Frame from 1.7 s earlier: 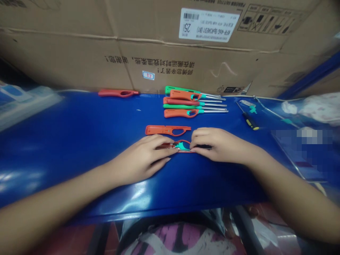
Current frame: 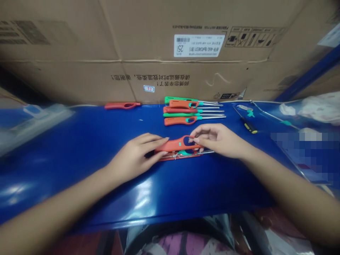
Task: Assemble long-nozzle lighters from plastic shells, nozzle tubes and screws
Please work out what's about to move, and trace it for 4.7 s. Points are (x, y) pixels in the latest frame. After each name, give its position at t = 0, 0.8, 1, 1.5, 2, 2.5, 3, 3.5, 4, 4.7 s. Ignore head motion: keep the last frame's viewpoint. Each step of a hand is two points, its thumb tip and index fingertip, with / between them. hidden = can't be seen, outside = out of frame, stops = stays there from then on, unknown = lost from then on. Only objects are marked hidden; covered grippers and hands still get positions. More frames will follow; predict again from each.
orange lighter body with long metal nozzle: (176, 154) (175, 156) (175, 157) (175, 152) (175, 154) (175, 151) (175, 147) (173, 142) (172, 141) (170, 148)
orange plastic shell cover: (177, 145) (174, 153) (174, 153) (173, 150) (173, 153) (172, 150) (173, 147) (171, 141) (170, 140) (168, 147)
left hand: (164, 153)/(170, 141) (164, 160)/(167, 155) (165, 161)/(167, 154) (165, 159)/(167, 148) (168, 160)/(170, 154) (171, 156)/(175, 148) (166, 157)/(170, 147) (163, 150)/(167, 142) (162, 150)/(166, 142) (170, 154)/(165, 162)
right hand: (192, 142)/(190, 138) (188, 158)/(180, 150) (187, 159)/(180, 149) (185, 156)/(181, 148) (186, 153)/(186, 152) (185, 155)/(178, 148) (192, 148)/(187, 141) (193, 143)/(190, 130) (195, 138)/(193, 135) (192, 149)/(188, 146)

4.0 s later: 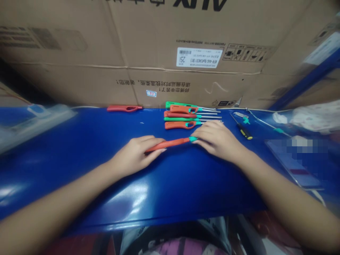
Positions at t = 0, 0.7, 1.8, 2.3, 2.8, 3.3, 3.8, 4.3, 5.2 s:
orange lighter body with long metal nozzle: (172, 144) (170, 151) (178, 148) (182, 148) stops
orange plastic shell cover: (170, 143) (168, 150) (175, 147) (179, 148) stops
black and yellow screwdriver: (242, 130) (242, 130) hidden (221, 110) (158, 130) (177, 131) (191, 138) (190, 142) (197, 133)
small metal screw: hidden hidden hidden hidden hidden (153, 128) (162, 137) (162, 144) (167, 155)
left hand: (163, 152)/(167, 144) (170, 156)/(165, 164) (162, 152)/(166, 143) (164, 154)/(167, 146) (135, 131)/(138, 129) (148, 130)/(151, 128) (159, 137)/(164, 146) (164, 143)/(165, 148) (169, 158)/(170, 158)
right hand: (194, 141)/(192, 139) (191, 152)/(187, 149) (225, 125)/(229, 119) (217, 113)/(213, 113) (161, 132)/(160, 131) (185, 131)/(182, 132) (199, 133)/(197, 139) (196, 139)/(193, 142) (202, 124)/(199, 129)

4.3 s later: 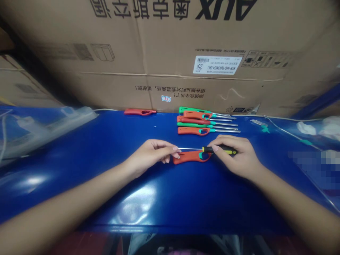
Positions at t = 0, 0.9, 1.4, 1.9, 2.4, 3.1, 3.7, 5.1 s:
orange lighter body with long metal nozzle: (194, 157) (194, 157) (194, 157) (196, 155) (199, 161) (200, 164) stops
orange plastic shell cover: (192, 156) (192, 156) (192, 156) (193, 155) (197, 161) (197, 164) stops
black and yellow screwdriver: (209, 149) (220, 142) (221, 147) (225, 131) (198, 145) (195, 149) (193, 151) (186, 151)
small metal screw: (177, 149) (183, 160) (186, 166) (192, 165) (180, 165) hidden hidden hidden
left hand: (180, 148)/(181, 153) (185, 164)/(185, 163) (188, 170)/(187, 171) (184, 172)/(186, 153) (183, 173)/(189, 161) (186, 178)/(190, 163) stops
right hand: (213, 146)/(210, 149) (222, 132)/(217, 136) (223, 141)/(217, 144) (220, 120)/(230, 102) (197, 136)/(202, 123) (193, 143)/(197, 128) (190, 146)/(195, 132) (201, 138)/(185, 120)

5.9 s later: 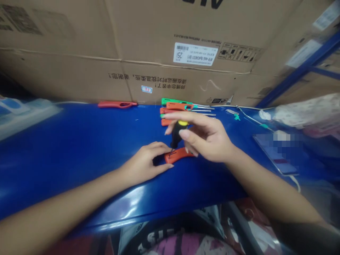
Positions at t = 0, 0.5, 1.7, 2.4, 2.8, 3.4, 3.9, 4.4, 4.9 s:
right hand: (179, 133)/(164, 120) (178, 136)/(173, 122) (179, 137)/(167, 122) (177, 138)/(165, 120) (177, 140)/(162, 127) (184, 131)/(166, 113) (174, 142)/(171, 127) (183, 132)/(169, 117) (183, 137)/(169, 131)

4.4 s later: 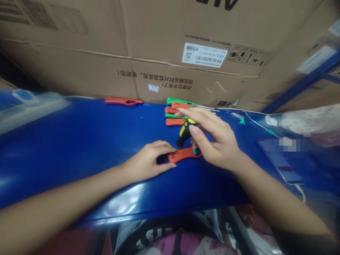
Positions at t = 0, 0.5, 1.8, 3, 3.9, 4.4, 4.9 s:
orange lighter body with long metal nozzle: (186, 153) (186, 155) (182, 121) (183, 112) stops
orange plastic shell cover: (184, 153) (184, 154) (179, 120) (181, 111) stops
black and yellow screwdriver: (184, 133) (190, 134) hidden hidden hidden hidden (228, 123)
red plastic shell half: (123, 101) (123, 101) (123, 101) (123, 101) (124, 100) (117, 105) (189, 141)
red plastic shell half: (123, 103) (123, 103) (123, 103) (123, 103) (124, 103) (117, 107) (188, 144)
left hand: (176, 166)/(179, 153) (175, 163)/(181, 155) (178, 124)/(174, 117) (171, 101)/(170, 100) (123, 107)/(122, 100) (114, 110)/(102, 109) (177, 147)/(177, 140)
right hand: (191, 131)/(178, 115) (191, 136)/(178, 129) (232, 129)/(228, 124) (231, 131)/(222, 122) (229, 130)/(223, 120) (223, 126)/(222, 113) (201, 149)/(197, 132)

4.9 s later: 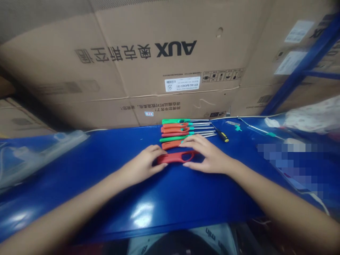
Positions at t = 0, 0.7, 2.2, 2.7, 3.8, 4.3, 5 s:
red plastic shell half: (175, 159) (180, 164) (180, 173) (179, 169) (180, 169) (181, 169) (174, 165)
metal nozzle tube with green collar and wire: (259, 130) (259, 130) (259, 130) (259, 130) (256, 127) (242, 123) (223, 117)
left hand: (167, 163)/(168, 156) (171, 169)/(176, 158) (172, 174)/(179, 161) (170, 165)/(174, 160) (171, 174)/(176, 164) (172, 177)/(178, 165) (163, 170)/(168, 166)
right hand: (186, 163)/(181, 148) (187, 168)/(183, 161) (191, 166)/(189, 160) (191, 163)/(187, 163) (237, 112)/(236, 111) unknown

